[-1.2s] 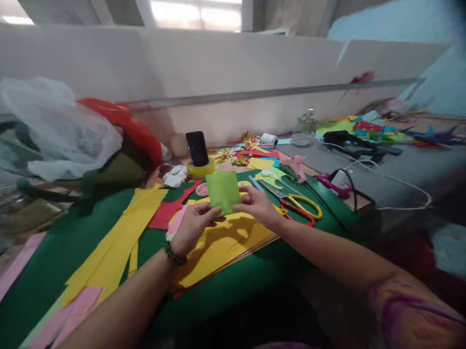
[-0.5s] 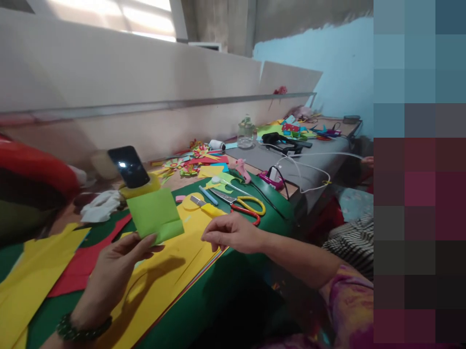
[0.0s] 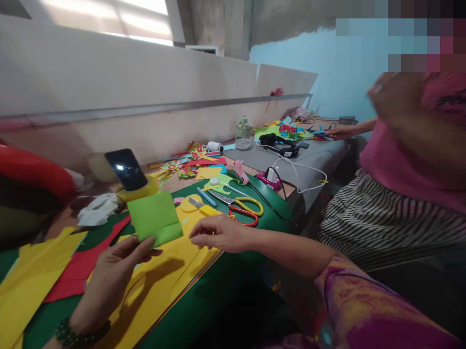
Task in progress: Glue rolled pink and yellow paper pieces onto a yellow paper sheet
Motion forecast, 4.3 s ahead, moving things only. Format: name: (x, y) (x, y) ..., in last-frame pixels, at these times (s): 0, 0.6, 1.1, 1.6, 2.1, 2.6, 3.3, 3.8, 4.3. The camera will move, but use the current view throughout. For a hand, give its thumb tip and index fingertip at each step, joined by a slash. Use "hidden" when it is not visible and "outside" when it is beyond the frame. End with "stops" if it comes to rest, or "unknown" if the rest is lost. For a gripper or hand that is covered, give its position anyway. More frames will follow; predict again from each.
light green paper square: (155, 219) (140, 213) (141, 216) (138, 217) (139, 218) (139, 217) (139, 216) stops
left hand: (160, 240)/(153, 245) (151, 233)/(148, 235) (149, 233)/(149, 235) (145, 235)/(150, 236) (145, 236)/(149, 233) (144, 237)/(145, 233) (143, 237)/(144, 239) (142, 236)/(140, 237) (139, 236)/(141, 236)
right hand: (188, 243)/(189, 241) (143, 227)/(148, 222) (145, 235)/(151, 219) (147, 235)/(156, 218) (146, 237)/(156, 217) (146, 234)/(157, 218) (150, 232)/(158, 215) stops

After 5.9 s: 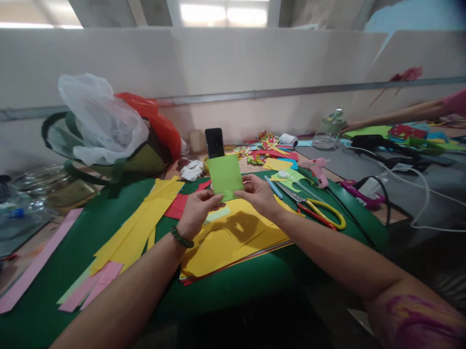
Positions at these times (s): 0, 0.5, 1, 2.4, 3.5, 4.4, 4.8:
light green paper square: (225, 176) (226, 177) (226, 179) (234, 193) (243, 213) stops
yellow and black utility knife: (284, 205) (284, 205) (284, 205) (284, 205) (284, 205) (276, 197) (291, 205)
left hand: (228, 195)/(222, 196) (229, 195)/(221, 198) (229, 197)/(222, 198) (238, 217)/(232, 221) (250, 236)/(246, 242) (247, 232)/(244, 240) (243, 227)/(241, 218)
right hand: (231, 192)/(237, 183) (231, 192)/(237, 183) (232, 193)/(238, 185) (248, 213)/(252, 198) (336, 203)/(330, 206) (280, 207)/(282, 197) (307, 215)/(297, 208)

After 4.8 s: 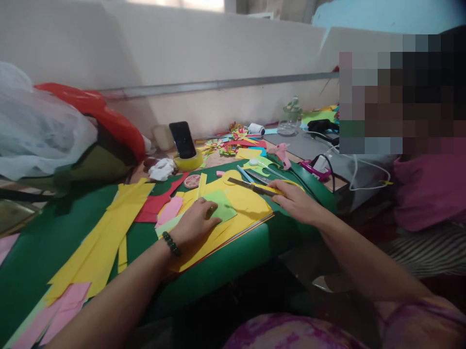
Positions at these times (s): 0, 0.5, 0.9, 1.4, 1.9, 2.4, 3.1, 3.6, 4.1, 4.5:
yellow and black utility knife: (256, 188) (269, 203) (260, 205) (261, 209) (264, 216) (263, 219) (253, 225) (247, 226) (240, 230) (238, 235)
left hand: (220, 217)/(218, 210) (223, 219)/(217, 221) (222, 222)/(217, 220) (221, 216)/(211, 225) (231, 228)/(235, 206) (240, 250)/(235, 210) (240, 250)/(236, 210) (232, 258)/(226, 209) unknown
right hand: (274, 195)/(266, 191) (272, 220)/(272, 212) (267, 215)/(265, 206) (269, 215)/(264, 206) (273, 222)/(265, 214) (273, 224)/(264, 217) (264, 230)/(255, 223) (262, 229)/(253, 224) (255, 232)/(246, 227) (255, 236)/(246, 230)

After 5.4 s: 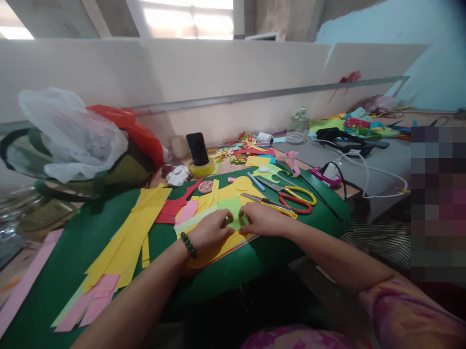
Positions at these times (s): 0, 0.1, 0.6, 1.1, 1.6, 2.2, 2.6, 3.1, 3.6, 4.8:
small light green paper strip: (236, 225) (236, 226) (216, 195) (212, 195) (221, 200) (219, 200) stops
left hand: (232, 228)/(231, 224) (230, 229)/(228, 227) (210, 187)/(214, 201) (220, 196)/(220, 198) (228, 204)/(229, 211) (223, 206)/(221, 210) (222, 201)/(219, 204) stops
right hand: (240, 232)/(240, 220) (241, 233)/(242, 226) (225, 194)/(223, 202) (217, 204)/(214, 207) (218, 203)/(221, 195) (217, 205)/(222, 200) (216, 201)/(225, 200) (216, 199)/(225, 200) stops

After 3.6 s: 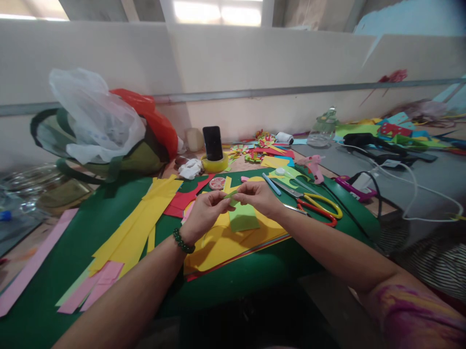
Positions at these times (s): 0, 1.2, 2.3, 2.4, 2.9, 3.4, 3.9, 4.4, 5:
small light green paper strip: (232, 197) (231, 196) (230, 199) (231, 198) (231, 198) (230, 198) (231, 201) (231, 204) (232, 206)
left hand: (236, 200)/(233, 203) (236, 200)/(232, 205) (240, 205)/(234, 217) (239, 204)/(233, 217) (236, 202)/(234, 210) (231, 200)/(233, 198) (233, 199)/(232, 199) (235, 200)/(230, 207) (237, 202)/(230, 212)
right hand: (231, 197)/(235, 198) (228, 195)/(238, 199) (229, 198)/(236, 200) (230, 196)/(237, 198) (229, 198)/(236, 199) (234, 198)/(228, 195) (236, 199)/(228, 201) (230, 201)/(235, 203) (230, 207)/(238, 206)

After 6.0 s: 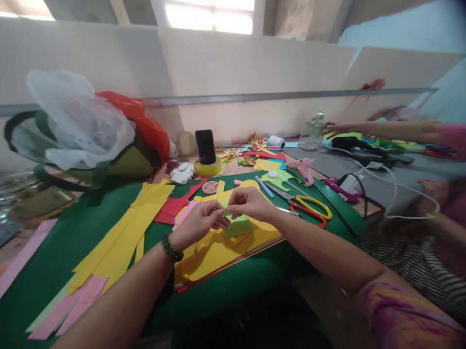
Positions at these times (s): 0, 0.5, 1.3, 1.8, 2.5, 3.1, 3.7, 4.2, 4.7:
small light green paper strip: (226, 211) (226, 210) (228, 210) (228, 210) (226, 206) (225, 205) (234, 187) stops
scissors with red and yellow handles: (301, 206) (301, 206) (301, 206) (301, 206) (301, 206) (301, 206) (300, 204) (311, 201) (300, 215)
left hand: (234, 209)/(225, 218) (234, 209)/(225, 215) (232, 208)/(224, 214) (232, 208)/(224, 215) (231, 205)/(221, 210) (230, 201)/(223, 209) (245, 190)/(228, 189) (237, 191)/(227, 194) (236, 190)/(228, 191)
right hand: (222, 213)/(231, 208) (221, 207)/(230, 204) (224, 206)/(231, 205) (224, 209)/(230, 205) (226, 211)/(230, 205) (223, 204)/(231, 207) (305, 206)/(298, 200) (321, 207)/(311, 191) unknown

